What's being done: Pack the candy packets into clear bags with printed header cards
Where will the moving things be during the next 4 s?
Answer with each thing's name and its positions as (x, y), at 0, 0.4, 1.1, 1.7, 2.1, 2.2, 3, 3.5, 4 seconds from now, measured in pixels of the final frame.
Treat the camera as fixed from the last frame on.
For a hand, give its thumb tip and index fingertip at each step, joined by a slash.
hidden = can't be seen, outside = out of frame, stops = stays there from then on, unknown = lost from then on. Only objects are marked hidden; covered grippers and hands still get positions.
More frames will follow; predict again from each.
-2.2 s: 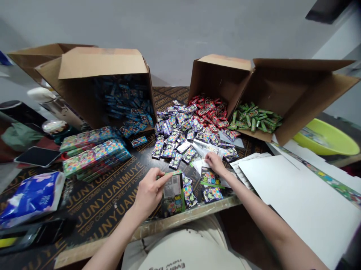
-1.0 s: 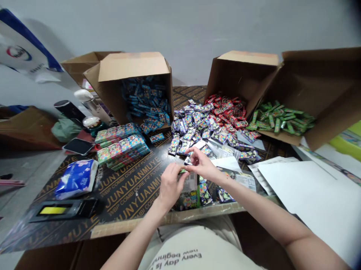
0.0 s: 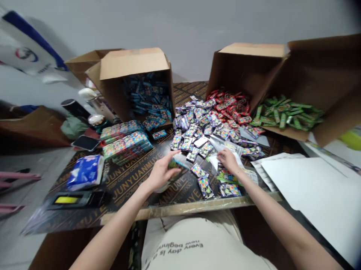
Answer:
clear candy bag with printed card: (171, 170) (173, 184) (171, 187) (173, 186) (109, 140) (110, 144) (114, 143) stops
clear candy bag with printed card: hidden hidden hidden hidden (218, 144) (218, 144) (225, 140) (180, 164) (176, 185)
left hand: (179, 171)/(180, 157) (170, 168)/(174, 163) (168, 171)/(169, 171) (175, 179)/(172, 170) (122, 143)/(122, 131) (128, 144)/(124, 133) (162, 163)/(162, 155) (171, 155)/(192, 154) (182, 183)/(190, 174)
right hand: (219, 158)/(217, 158) (220, 155)/(220, 157) (169, 165)/(168, 153) (176, 163)/(177, 154) (224, 147)/(227, 143) (223, 147)/(227, 142) (232, 134)/(232, 138) (191, 164)/(193, 160) (185, 172)/(191, 168)

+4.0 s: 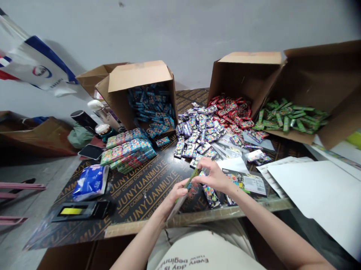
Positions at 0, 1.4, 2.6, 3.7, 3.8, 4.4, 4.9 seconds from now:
clear candy bag with printed card: (183, 193) (186, 179) (184, 190) (161, 181) (161, 188) (153, 189) (153, 189)
blue candy packets: (163, 142) (163, 142) (163, 142) (163, 142) (163, 142) (162, 162) (182, 190)
left hand: (189, 191)/(197, 181) (184, 185)/(185, 183) (183, 183)/(183, 179) (143, 184)/(142, 185) (142, 192)/(140, 196) (152, 173)/(157, 171) (178, 182)/(183, 182)
right hand: (191, 179)/(197, 175) (191, 187)/(188, 179) (195, 178)/(192, 174) (176, 172)/(174, 161) (168, 160)/(167, 149) (164, 167)/(161, 153) (189, 198)/(180, 177)

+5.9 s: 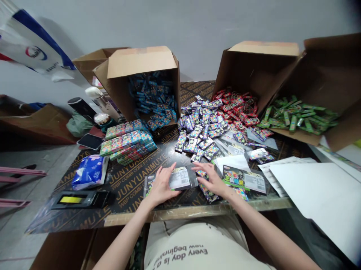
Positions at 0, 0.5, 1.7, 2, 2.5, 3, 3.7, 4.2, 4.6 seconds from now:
purple candy packets: hidden (203, 165) (193, 178) hidden hidden hidden hidden hidden hidden
red candy packets: hidden hidden hidden hidden (246, 121) (205, 155) (201, 167) (194, 170) hidden
left hand: (178, 191)/(176, 164) (187, 185)/(183, 166) (176, 192)/(177, 167) (180, 184)/(177, 162) (180, 186)/(180, 168) (200, 179)/(195, 162) (188, 185)/(183, 165) (176, 185)/(175, 162) (178, 180)/(179, 162)
right hand: (202, 179)/(194, 164) (207, 175)/(201, 155) (194, 193)/(189, 167) (195, 179)/(192, 162) (238, 122)/(243, 116) (211, 148)/(217, 156) (200, 175)/(200, 158) (195, 188)/(196, 158) (237, 140)/(242, 131)

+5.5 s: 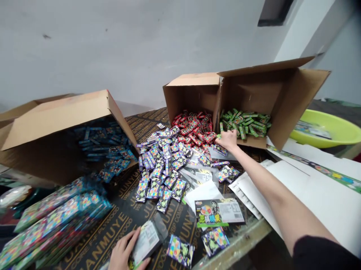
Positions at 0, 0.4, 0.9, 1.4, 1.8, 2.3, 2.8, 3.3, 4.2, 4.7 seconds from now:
clear candy bag with printed card: (138, 249) (126, 264) (126, 264) (126, 264) (134, 254) (132, 247) (150, 269) outside outside (155, 248)
green candy packets: (222, 135) (172, 189) (144, 229) (149, 255) (162, 234) (135, 229) hidden hidden hidden hidden
left hand: (142, 256)/(138, 231) (154, 216)/(158, 204) (142, 239)/(135, 222) (145, 258)/(144, 241) outside/(136, 232) (138, 265)/(119, 228) (119, 250)/(129, 247) (128, 252)/(130, 251) (140, 254)/(148, 248) (141, 224)/(142, 221)
right hand: (216, 138)/(218, 137) (182, 198)/(179, 185) (161, 241)/(164, 211) outside/(148, 232) (167, 248)/(159, 219) (141, 232)/(154, 199) (138, 227)/(150, 204) (147, 234)/(147, 231) (157, 243)/(150, 236) (206, 189)/(207, 190)

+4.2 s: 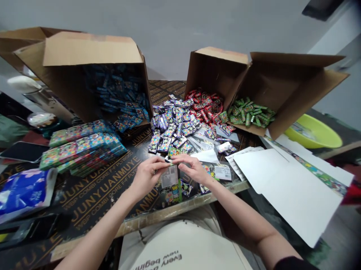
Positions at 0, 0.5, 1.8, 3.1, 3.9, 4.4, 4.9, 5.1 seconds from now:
clear candy bag with printed card: (170, 185) (164, 180) (163, 173) stops
white sticker sheet: (205, 157) (205, 157) (183, 165) (177, 192) (190, 189) (195, 188) (194, 182) (206, 171)
left hand: (166, 169)/(170, 168) (158, 161)/(157, 160) (179, 170)/(173, 158) (184, 175)/(180, 180) (183, 181)/(181, 178) (185, 178)/(181, 177) (180, 171)/(179, 171) (192, 161)/(192, 160)
right hand: (179, 165)/(173, 162) (210, 151)/(210, 152) (195, 169)/(193, 161) (191, 169)/(190, 153) (194, 171)/(190, 157) (207, 162)/(208, 151) (222, 152)/(227, 141) (227, 146)/(238, 136)

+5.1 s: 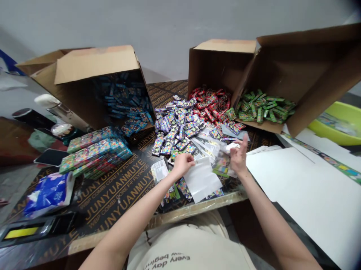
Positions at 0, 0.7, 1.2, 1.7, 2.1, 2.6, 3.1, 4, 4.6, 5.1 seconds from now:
clear candy bag with printed card: (165, 182) (162, 185) (144, 198) (144, 199) (146, 198) (134, 185) (146, 187) (130, 204) (135, 200) (128, 205)
white sticker sheet: (202, 178) (188, 165) stops
left hand: (194, 164)/(194, 163) (158, 168)/(156, 164) (158, 173)/(160, 171) (157, 175)/(156, 174) (160, 174)/(156, 177) (139, 166)/(138, 167) (153, 187)/(148, 171) (147, 184)/(149, 185) (144, 186)/(154, 180) (147, 180)/(147, 182)
right hand: (232, 148)/(244, 136) (203, 147)/(214, 133) (155, 164)/(161, 144) (156, 167)/(160, 146) (158, 170)/(170, 142) (175, 161)/(182, 151) (167, 174)/(170, 144) (160, 177)/(161, 164) (162, 181)/(159, 167) (149, 176)/(152, 178)

